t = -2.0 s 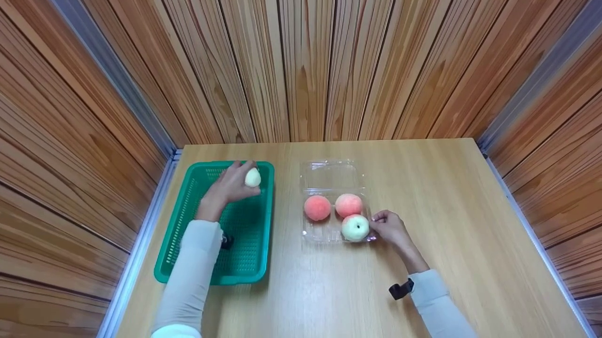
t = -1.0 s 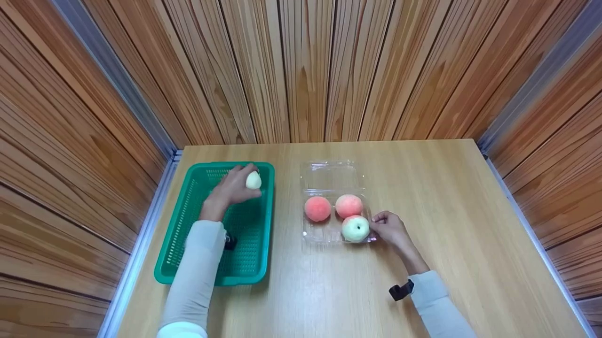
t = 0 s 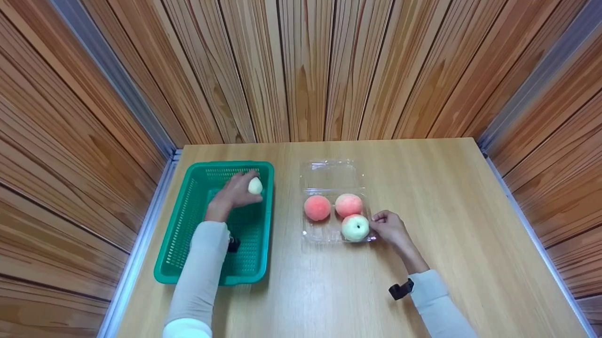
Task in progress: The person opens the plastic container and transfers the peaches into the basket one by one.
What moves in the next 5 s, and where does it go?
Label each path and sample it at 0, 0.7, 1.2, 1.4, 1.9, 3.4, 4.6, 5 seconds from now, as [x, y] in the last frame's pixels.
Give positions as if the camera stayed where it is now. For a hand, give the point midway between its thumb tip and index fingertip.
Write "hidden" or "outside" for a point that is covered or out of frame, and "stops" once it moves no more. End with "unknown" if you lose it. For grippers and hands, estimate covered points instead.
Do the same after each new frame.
pale green and pink peach: [250, 186] [249, 191] [249, 195] [249, 196] [250, 198] stops
left hand: [264, 188] [264, 192] [264, 195] [264, 196] [263, 199] [263, 200] [262, 196] [261, 195]

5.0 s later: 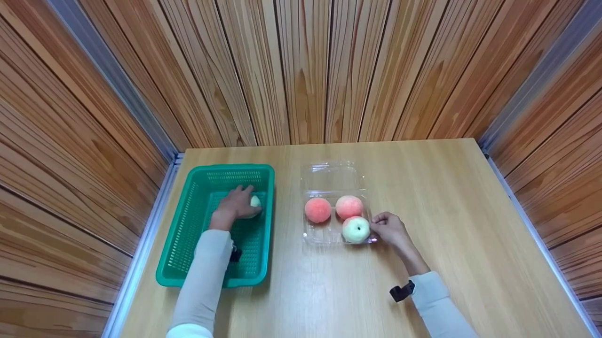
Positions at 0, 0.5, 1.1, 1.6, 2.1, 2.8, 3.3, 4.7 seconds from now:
left hand: [262, 197] [259, 195] [259, 191] [261, 188] [266, 187] [278, 188] [289, 191] [315, 193]

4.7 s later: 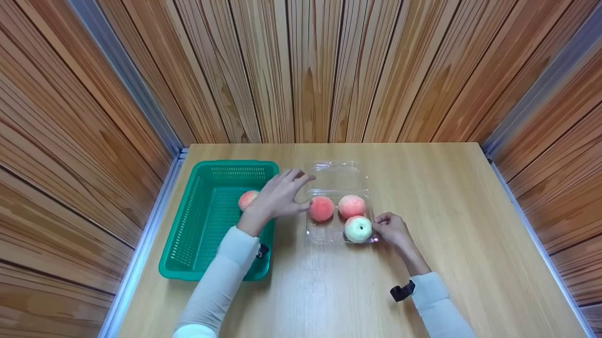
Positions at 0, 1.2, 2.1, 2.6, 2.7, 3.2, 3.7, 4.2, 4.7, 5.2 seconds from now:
left hand: [319, 191] [329, 193] [333, 198] [335, 201] [335, 202] [335, 205] [335, 207] [335, 209] [336, 211] [336, 216]

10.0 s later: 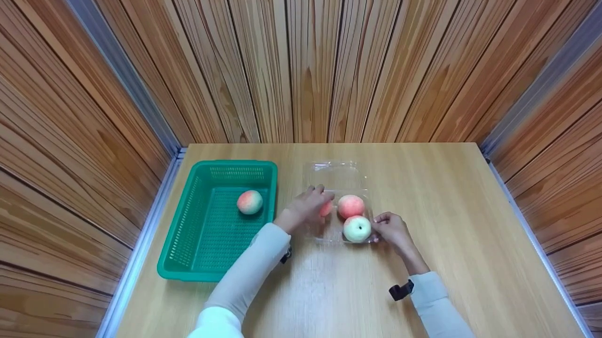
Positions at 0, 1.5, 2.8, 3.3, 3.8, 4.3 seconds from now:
reddish pink peach: [319, 207] [316, 204] [311, 197] [307, 195] [303, 192] [298, 190]
left hand: [334, 209] [331, 208] [326, 200] [324, 199] [318, 196] [313, 194]

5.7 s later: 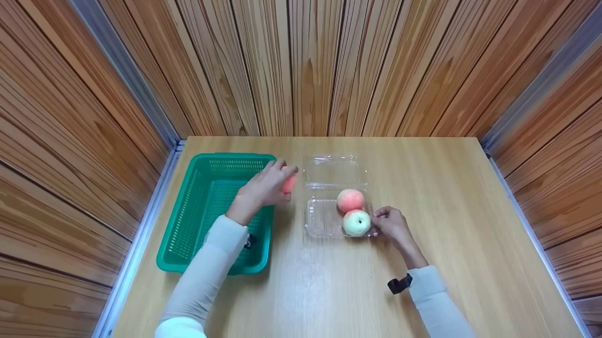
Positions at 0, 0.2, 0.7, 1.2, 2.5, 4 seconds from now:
reddish pink peach: [283, 182] [279, 182] [272, 182] [266, 180] [247, 185] [232, 189]
left hand: [298, 185] [295, 185] [287, 182] [281, 182] [263, 188] [248, 189]

